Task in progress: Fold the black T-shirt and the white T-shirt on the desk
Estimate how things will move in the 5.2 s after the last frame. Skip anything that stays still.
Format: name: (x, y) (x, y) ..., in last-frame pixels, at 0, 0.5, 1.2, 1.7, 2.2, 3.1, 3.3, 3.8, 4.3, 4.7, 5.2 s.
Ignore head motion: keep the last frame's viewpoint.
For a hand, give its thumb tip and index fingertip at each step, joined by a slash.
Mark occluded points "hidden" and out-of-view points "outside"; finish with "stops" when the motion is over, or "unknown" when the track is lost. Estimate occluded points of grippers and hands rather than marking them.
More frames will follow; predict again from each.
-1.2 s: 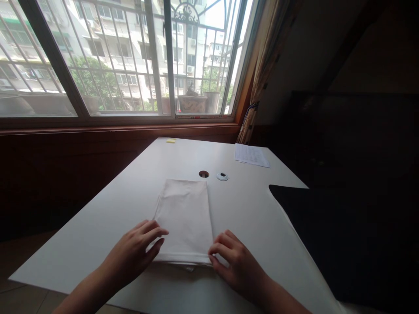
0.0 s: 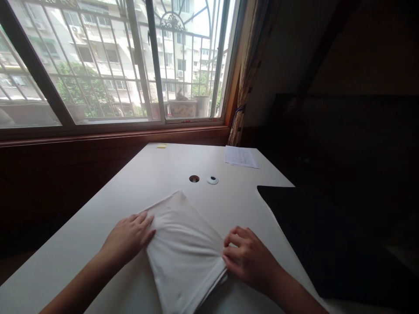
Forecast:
white T-shirt: (184, 247) (208, 229) (211, 228) (210, 226) (203, 224) (202, 223) (202, 222) (202, 221) (202, 221) (202, 221) (203, 214)
left hand: (154, 229)/(154, 217) (160, 274)/(173, 264) (190, 233)/(198, 215) (184, 262)/(189, 234) (175, 236)/(182, 226) (185, 193)/(183, 194) (184, 193)/(182, 194) (182, 188)/(180, 191) (182, 189)/(182, 188) (183, 191)/(181, 192) (184, 179)/(183, 176)
right hand: (226, 256)/(226, 262) (235, 207)/(234, 208) (222, 220)/(221, 206) (223, 209)/(216, 199) (211, 207)/(199, 199) (218, 194)/(217, 192) (218, 194)/(217, 194) (220, 192)/(219, 192) (221, 194)/(221, 194) (223, 191)/(223, 192) (225, 181)/(226, 176)

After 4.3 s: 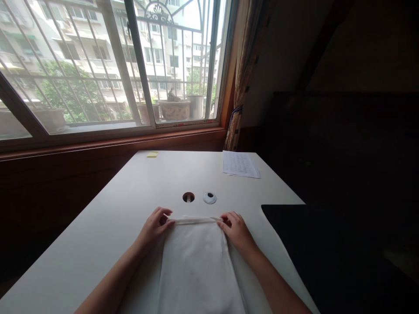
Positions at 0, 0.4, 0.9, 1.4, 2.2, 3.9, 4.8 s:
white T-shirt: (198, 264) (198, 266) (199, 261) (197, 264) (215, 278) (373, 266) (361, 275)
left hand: (172, 220)/(172, 216) (173, 223)/(172, 223) (173, 212)/(173, 204) (170, 213)/(173, 208) (175, 244)/(178, 238) (293, 182)/(296, 177) (303, 264)/(328, 270)
right hand: (220, 221)/(220, 220) (223, 220)/(222, 220) (224, 209)/(226, 200) (220, 213)/(220, 204) (256, 282)/(251, 255) outside unknown

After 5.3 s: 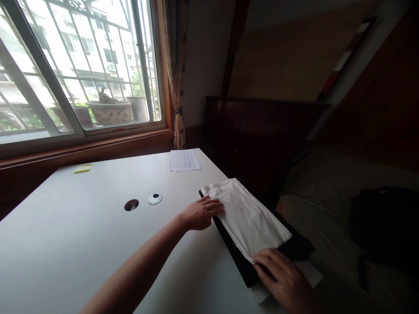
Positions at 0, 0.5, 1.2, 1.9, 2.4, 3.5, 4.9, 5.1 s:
left hand: (210, 217)/(226, 212) (207, 207)/(219, 200) (204, 187)/(205, 182) (255, 273)/(245, 265) (263, 290)/(252, 285) (258, 299)/(266, 280) unknown
right hand: (260, 262)/(253, 262) (261, 255)/(259, 256) (291, 229)/(292, 219) (289, 234)/(290, 224) (292, 238)/(290, 227) (249, 218)/(243, 207) (195, 214)/(191, 207) (195, 216)/(191, 208)

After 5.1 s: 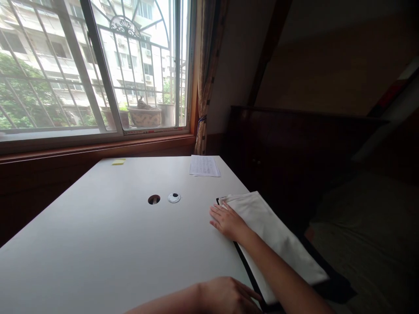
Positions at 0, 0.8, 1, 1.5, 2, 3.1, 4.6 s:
left hand: outside (137, 255)/(144, 229) (143, 269)/(149, 236) unknown
right hand: (211, 221)/(207, 212) (188, 249)/(185, 224) (164, 272)/(163, 234) (156, 280)/(155, 242) unknown

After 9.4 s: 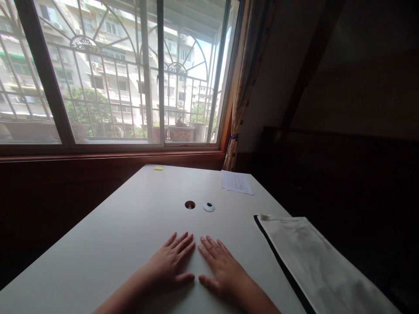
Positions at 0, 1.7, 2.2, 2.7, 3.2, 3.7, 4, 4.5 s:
white T-shirt: (314, 262) (316, 270) (316, 260) (201, 174) (220, 226) (208, 239) (204, 234) (183, 274)
left hand: (193, 281)/(198, 243) (191, 272)/(198, 244) (191, 272)/(197, 247) (180, 238)/(180, 216) (170, 228)/(170, 217) (169, 234)/(178, 220) (157, 220)/(163, 206) (156, 221)/(164, 208)
right hand: (200, 280)/(197, 245) (308, 263)/(319, 265) (301, 223)/(307, 227) (254, 135)/(251, 134) (254, 182)/(251, 182) (207, 251)/(203, 237) (206, 223)/(205, 229) (201, 205)/(200, 211)

